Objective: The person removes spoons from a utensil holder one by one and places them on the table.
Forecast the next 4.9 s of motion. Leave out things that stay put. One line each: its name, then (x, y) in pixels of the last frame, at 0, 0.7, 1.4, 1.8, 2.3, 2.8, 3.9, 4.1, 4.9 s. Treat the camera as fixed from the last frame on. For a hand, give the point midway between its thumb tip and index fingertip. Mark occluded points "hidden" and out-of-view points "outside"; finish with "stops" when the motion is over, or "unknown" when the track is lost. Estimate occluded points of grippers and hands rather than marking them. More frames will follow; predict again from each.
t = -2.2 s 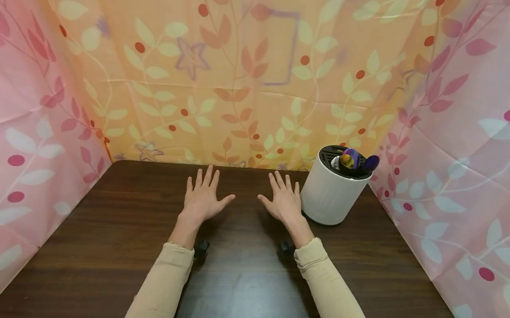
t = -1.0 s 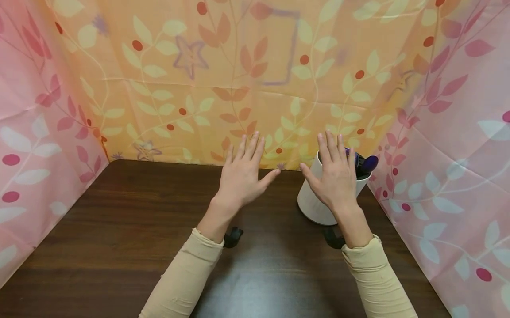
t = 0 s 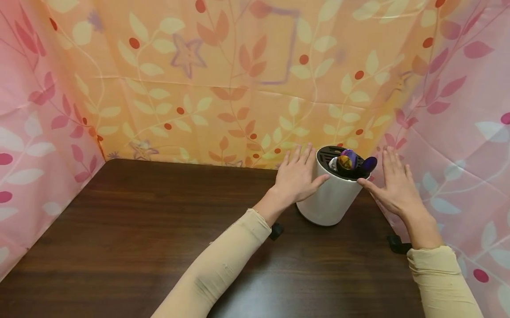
white cylindrical utensil holder: (333, 190) (332, 190) (316, 188) (299, 187) (276, 188) (254, 188) (249, 189) stops
long gold spoon: (343, 163) (342, 162) (323, 160) (306, 160) (277, 162) (253, 162) (244, 161) stops
right hand: (373, 164) (360, 169) (344, 168) (327, 167) (299, 167) (279, 166) (269, 165) stops

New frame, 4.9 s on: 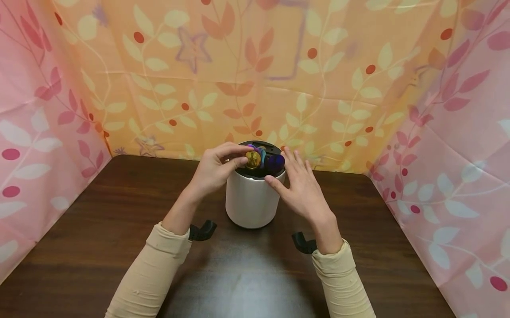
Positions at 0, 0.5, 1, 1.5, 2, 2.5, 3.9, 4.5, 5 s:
long gold spoon: (253, 160) (253, 156) (248, 141) (240, 129) (217, 121) (193, 124) (132, 192) (106, 208) (104, 211)
left hand: (249, 156) (250, 150) (243, 129) (230, 102) (193, 83) (160, 83) (140, 159) (121, 177) (120, 180)

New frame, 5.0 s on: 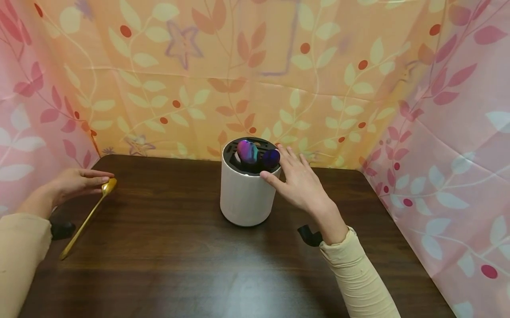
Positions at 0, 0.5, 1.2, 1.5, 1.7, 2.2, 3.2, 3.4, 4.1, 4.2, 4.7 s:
left hand: (109, 180) (107, 184) (105, 189) (105, 189) (104, 187) (102, 181) (164, 137) (190, 135) (238, 140) (241, 141) (244, 143)

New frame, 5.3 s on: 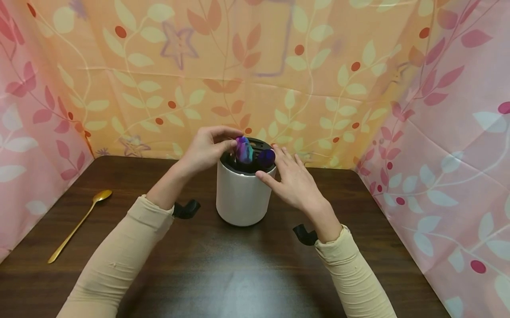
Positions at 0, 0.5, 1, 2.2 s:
slim iridescent spoon with plain handle: (242, 148) (238, 136) (226, 130) (164, 121)
left hand: (239, 138) (233, 122) (211, 105) (126, 84)

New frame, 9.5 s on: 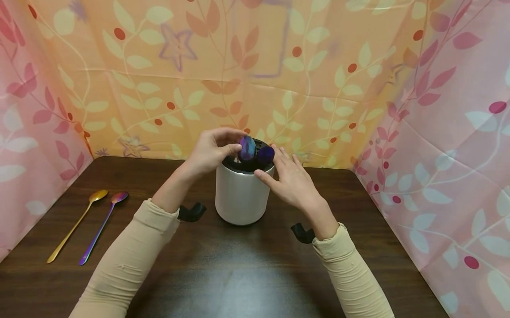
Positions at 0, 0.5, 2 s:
iridescent spoon with ornate handle: (247, 149) (243, 141) (173, 116)
left hand: (243, 141) (235, 128) (133, 83)

